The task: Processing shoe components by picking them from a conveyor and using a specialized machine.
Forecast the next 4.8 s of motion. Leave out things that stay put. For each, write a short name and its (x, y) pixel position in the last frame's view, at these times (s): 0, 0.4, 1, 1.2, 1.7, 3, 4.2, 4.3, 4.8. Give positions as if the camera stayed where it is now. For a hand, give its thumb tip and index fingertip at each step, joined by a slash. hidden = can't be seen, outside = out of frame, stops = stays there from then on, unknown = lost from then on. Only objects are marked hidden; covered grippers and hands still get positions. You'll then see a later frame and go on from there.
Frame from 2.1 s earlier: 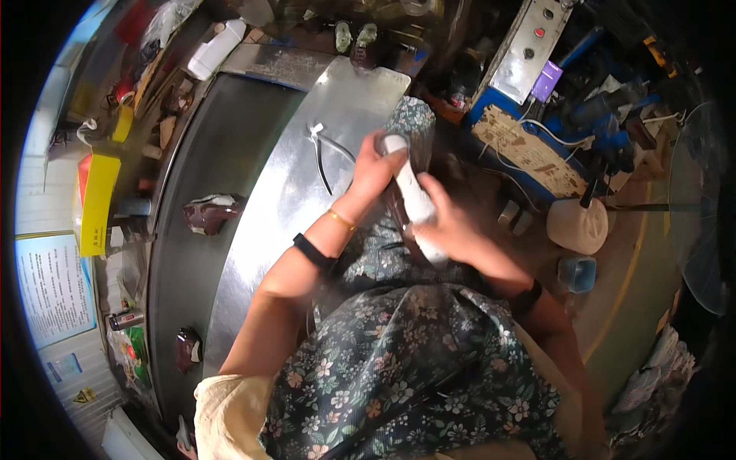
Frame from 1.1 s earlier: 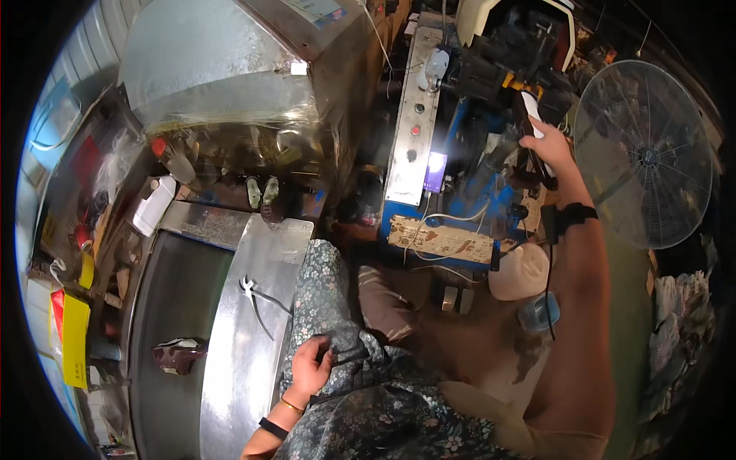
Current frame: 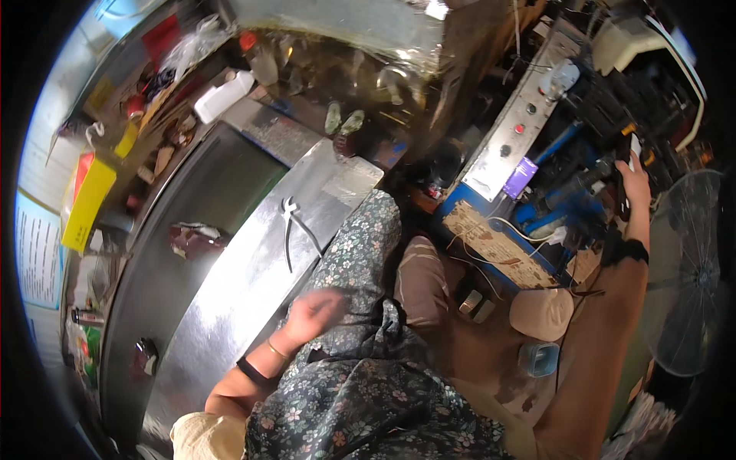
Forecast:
brown leather shoe on a last: (630, 175) (625, 148) (627, 191) stops
brown leather shoe on a last: (198, 239) (199, 234) (200, 225) (219, 233) (336, 323) (361, 292) (326, 281) (328, 279) (250, 256)
left hand: (330, 300)/(336, 296) (199, 232)/(177, 243) (217, 217)/(201, 222) (234, 258)/(216, 225) (349, 239)/(369, 248) (360, 248)/(359, 236) (314, 275)/(304, 265) (316, 286)/(308, 272) (275, 316)/(252, 279)
right hand: (619, 161)/(630, 148) (619, 158)/(628, 142) (396, 274)/(396, 266) (358, 245)/(360, 224) (347, 287)/(351, 263) (368, 269)/(379, 270) (333, 272)/(345, 251) (335, 269)/(342, 247) (568, 170)/(579, 154)

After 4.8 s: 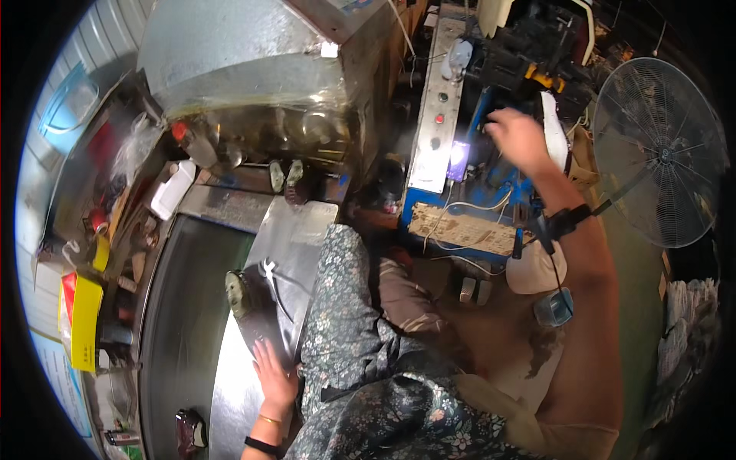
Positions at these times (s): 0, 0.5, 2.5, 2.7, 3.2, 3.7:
brown leather shoe on a last: (552, 133) (477, 177) (238, 173) stops
brown leather shoe on a last: (251, 316) (251, 316) (252, 320) (272, 282) (553, 128) (566, 128)
left hand: (294, 365)/(260, 339) (333, 301)/(327, 282) (244, 318)/(234, 315) (273, 287)/(266, 274) (323, 341)/(316, 323) (344, 340)/(340, 322)
right hand: (490, 133)/(494, 116) (467, 228)/(488, 190) (266, 289)/(257, 272) (300, 288)/(298, 271) (549, 151)/(559, 119) (557, 141)/(560, 115)

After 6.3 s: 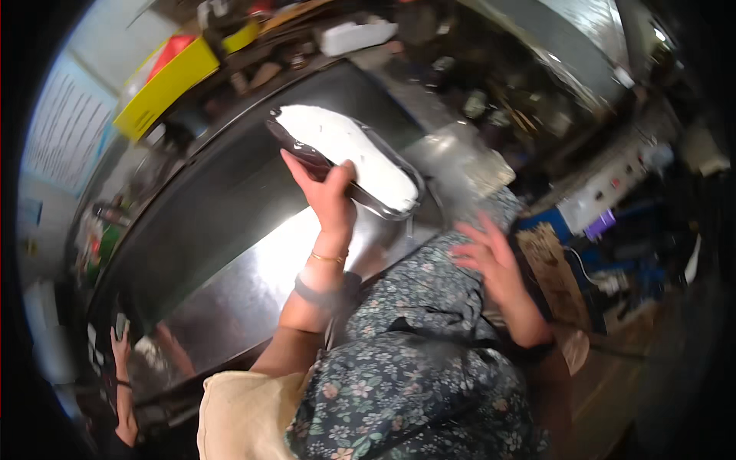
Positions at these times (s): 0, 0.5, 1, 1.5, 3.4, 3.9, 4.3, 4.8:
brown leather shoe on a last: (345, 161) (504, 303) (507, 294) (493, 279) (467, 268) (468, 272) (461, 270) (495, 262)
left hand: (344, 167)/(293, 147) (501, 209)/(510, 219) (505, 217)/(509, 233) (503, 236)/(510, 216) (451, 242)/(434, 241) (447, 204)/(453, 219) (476, 209)/(465, 209) (460, 281)/(465, 258)
right hand: (489, 249)/(488, 221) (524, 221)/(534, 208) (512, 252)/(520, 240) (495, 271)/(492, 268) (459, 252)/(481, 237) (496, 246)/(491, 240) (492, 203)/(491, 201) (509, 189)/(500, 190)

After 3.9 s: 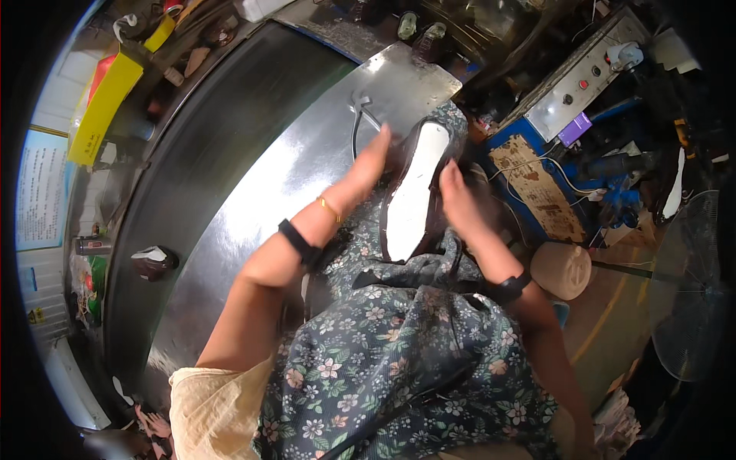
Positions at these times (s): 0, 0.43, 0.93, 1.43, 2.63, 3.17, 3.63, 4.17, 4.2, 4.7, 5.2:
brown leather shoe on a last: (673, 186) (673, 186) (673, 186) (672, 174) (475, 180) (441, 36) stops
brown leather shoe on a last: (414, 191) (406, 191) (423, 173) (321, 157) (335, 141) (320, 154) (503, 123) (711, 193) (709, 193) (706, 182) (710, 181)
left hand: (382, 128)/(398, 143) (418, 126)/(409, 130) (412, 204)/(417, 180) (327, 207)/(331, 174) (364, 145)/(347, 114) (320, 133)/(308, 122) (432, 124)/(426, 107) (381, 185)/(384, 182) (383, 185)/(385, 182) (401, 196)/(404, 191) (402, 201)/(403, 195)
right hand: (447, 160)/(445, 156) (432, 115)/(434, 115) (453, 100)/(445, 104) (657, 175)/(670, 176) (519, 202)/(497, 188) (421, 58)/(436, 48) (487, 158)/(509, 113) (669, 190)/(685, 170) (670, 189)/(685, 169) (653, 166)/(669, 150) (658, 156)/(672, 144)

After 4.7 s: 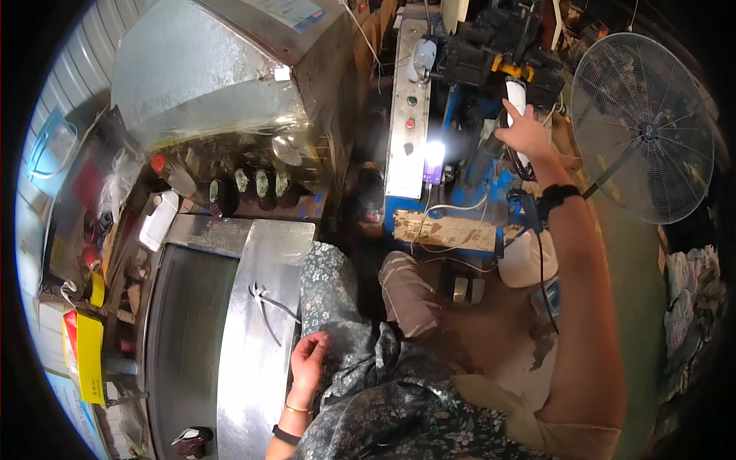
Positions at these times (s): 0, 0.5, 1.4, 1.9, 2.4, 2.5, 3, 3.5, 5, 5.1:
brown leather shoe on a last: (192, 442) (192, 442) (192, 442) (184, 420) (262, 329) (305, 351) (330, 346) (343, 338) (336, 335) (337, 331)
left hand: (324, 341)/(325, 336) (329, 344)/(328, 338) (217, 389)/(203, 391) (193, 403)/(199, 406) (276, 336)/(273, 305) (283, 300)/(300, 285) (321, 278)/(335, 278) (344, 292)/(334, 273) (321, 300)/(314, 289) (323, 297)/(316, 287)
right hand: (506, 133)/(510, 100) (504, 120)/(509, 92) (523, 97)/(512, 78) (416, 266)/(410, 257) (282, 248)/(288, 245) (302, 285)/(309, 282) (339, 315)/(326, 294) (357, 294)/(348, 274) (340, 306)/(350, 320) (345, 311)/(355, 309)

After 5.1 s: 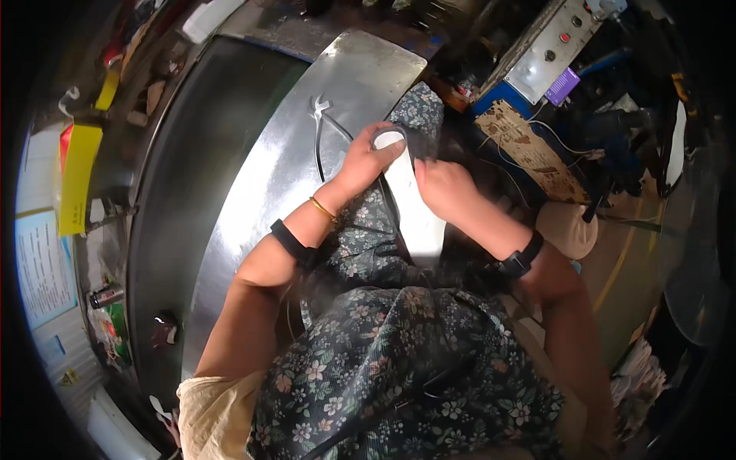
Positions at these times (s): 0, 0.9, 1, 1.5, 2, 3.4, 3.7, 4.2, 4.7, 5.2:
brown leather shoe on a last: (673, 147) (673, 147) (673, 147) (673, 147) (673, 147) (398, 212) (397, 232) (470, 258) (369, 75) (310, 12)
brown leather shoe on a last: (409, 195) (378, 191) (376, 191) (382, 193) (393, 199) (297, 176) (297, 176) (297, 176) (292, 157) (360, 145)
left hand: (403, 147)/(394, 131) (377, 127)/(360, 144) (367, 142)/(353, 152) (347, 122)/(369, 138) (398, 162)/(381, 141) (384, 120)/(412, 135) (406, 154)/(421, 158) (472, 222)/(477, 204) (318, 161)/(286, 136) (321, 135)/(322, 120)
right hand: (418, 174)/(428, 176) (390, 162)/(405, 169) (390, 167)/(404, 169) (425, 116)/(416, 138) (400, 95)/(380, 108) (445, 172)/(430, 143) (421, 127)/(382, 150) (506, 225)/(473, 194) (418, 71)/(409, 54) (378, 177)/(378, 122)

